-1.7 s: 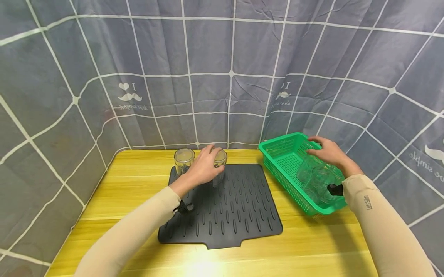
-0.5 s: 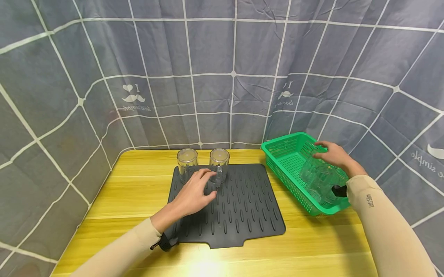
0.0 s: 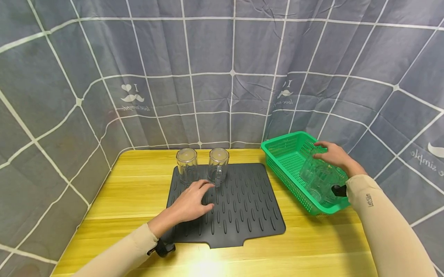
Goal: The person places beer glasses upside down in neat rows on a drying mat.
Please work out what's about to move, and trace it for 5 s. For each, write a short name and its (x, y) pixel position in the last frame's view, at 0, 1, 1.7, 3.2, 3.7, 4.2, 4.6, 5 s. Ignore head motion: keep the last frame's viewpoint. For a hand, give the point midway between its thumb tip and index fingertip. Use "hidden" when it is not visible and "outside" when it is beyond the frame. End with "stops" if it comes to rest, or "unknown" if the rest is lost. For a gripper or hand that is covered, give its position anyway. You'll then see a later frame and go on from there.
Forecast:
clear glass beer mug: (314, 165) (313, 163) (308, 159) (287, 148) (279, 155) (271, 159) (264, 163) (261, 166)
left hand: (212, 196) (210, 199) (210, 200) (210, 215) (210, 215) unknown
right hand: (312, 150) (311, 153) (311, 145) (296, 135) (289, 141) (285, 146) (279, 150) (276, 153)

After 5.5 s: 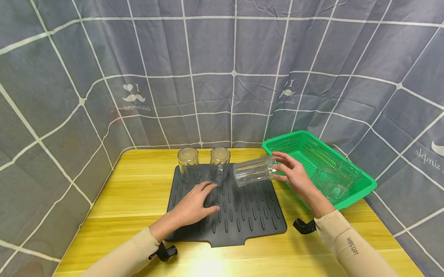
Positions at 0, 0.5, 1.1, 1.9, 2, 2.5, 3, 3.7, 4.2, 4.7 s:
clear glass beer mug: (255, 171) (249, 175) (245, 178) (248, 176) (248, 175) (252, 171) (253, 163) (257, 161) (256, 161) (254, 164)
left hand: (216, 196) (222, 185) (226, 179) (235, 174) (237, 172) (243, 164) (247, 155) (253, 150) stops
right hand: (271, 158) (264, 163) (260, 166) (264, 167) (264, 166) (269, 165) (270, 174) (273, 182) (273, 185) (273, 186)

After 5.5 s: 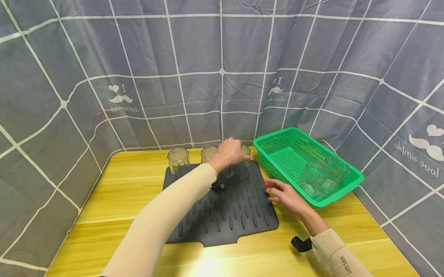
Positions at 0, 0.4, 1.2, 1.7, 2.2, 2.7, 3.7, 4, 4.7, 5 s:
left hand: (244, 152) (247, 152) (248, 152) (251, 153) (250, 159) (243, 164) (219, 180) (215, 182) (209, 188) (208, 188)
right hand: (264, 185) (264, 185) (264, 179) (270, 169) (277, 163) (283, 160) (299, 158) (301, 162) (301, 169) (301, 171)

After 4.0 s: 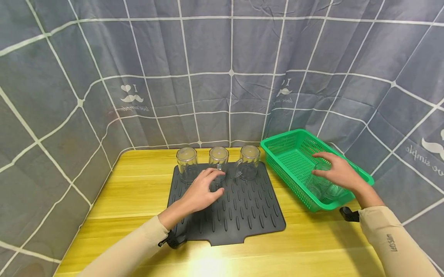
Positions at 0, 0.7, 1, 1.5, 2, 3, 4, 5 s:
clear glass beer mug: (318, 182) (318, 179) (317, 179) (317, 179) (316, 179) (312, 169) (302, 158) (282, 167)
left hand: (223, 182) (217, 187) (215, 188) (215, 191) (215, 194) stops
right hand: (310, 163) (310, 171) (309, 173) (309, 174) (310, 175) (313, 161) (309, 150) (293, 157)

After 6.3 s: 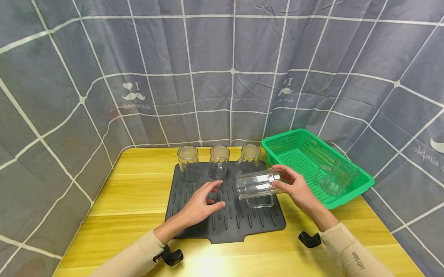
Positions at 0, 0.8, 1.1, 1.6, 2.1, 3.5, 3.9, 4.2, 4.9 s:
clear glass beer mug: (258, 185) (244, 192) (243, 193) (238, 193) (227, 195) (185, 188) stops
left hand: (222, 192) (226, 193) (226, 194) (222, 194) (215, 192) (182, 179) (183, 179) (185, 180) (189, 180)
right hand: (270, 175) (256, 183) (254, 183) (250, 186) (244, 190) (252, 190) (253, 189) stops

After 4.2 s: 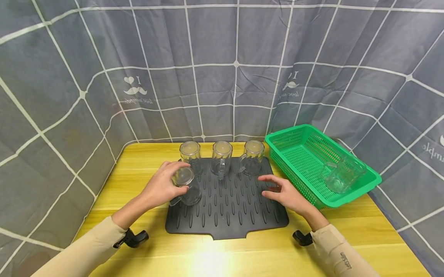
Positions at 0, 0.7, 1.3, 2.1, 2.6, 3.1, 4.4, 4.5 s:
left hand: (187, 177) (191, 176) (192, 177) (204, 179) (212, 185) (217, 188) (228, 197) (229, 197)
right hand: (257, 187) (259, 186) (260, 185) (266, 182) (268, 180) (270, 178) (296, 161) (298, 161)

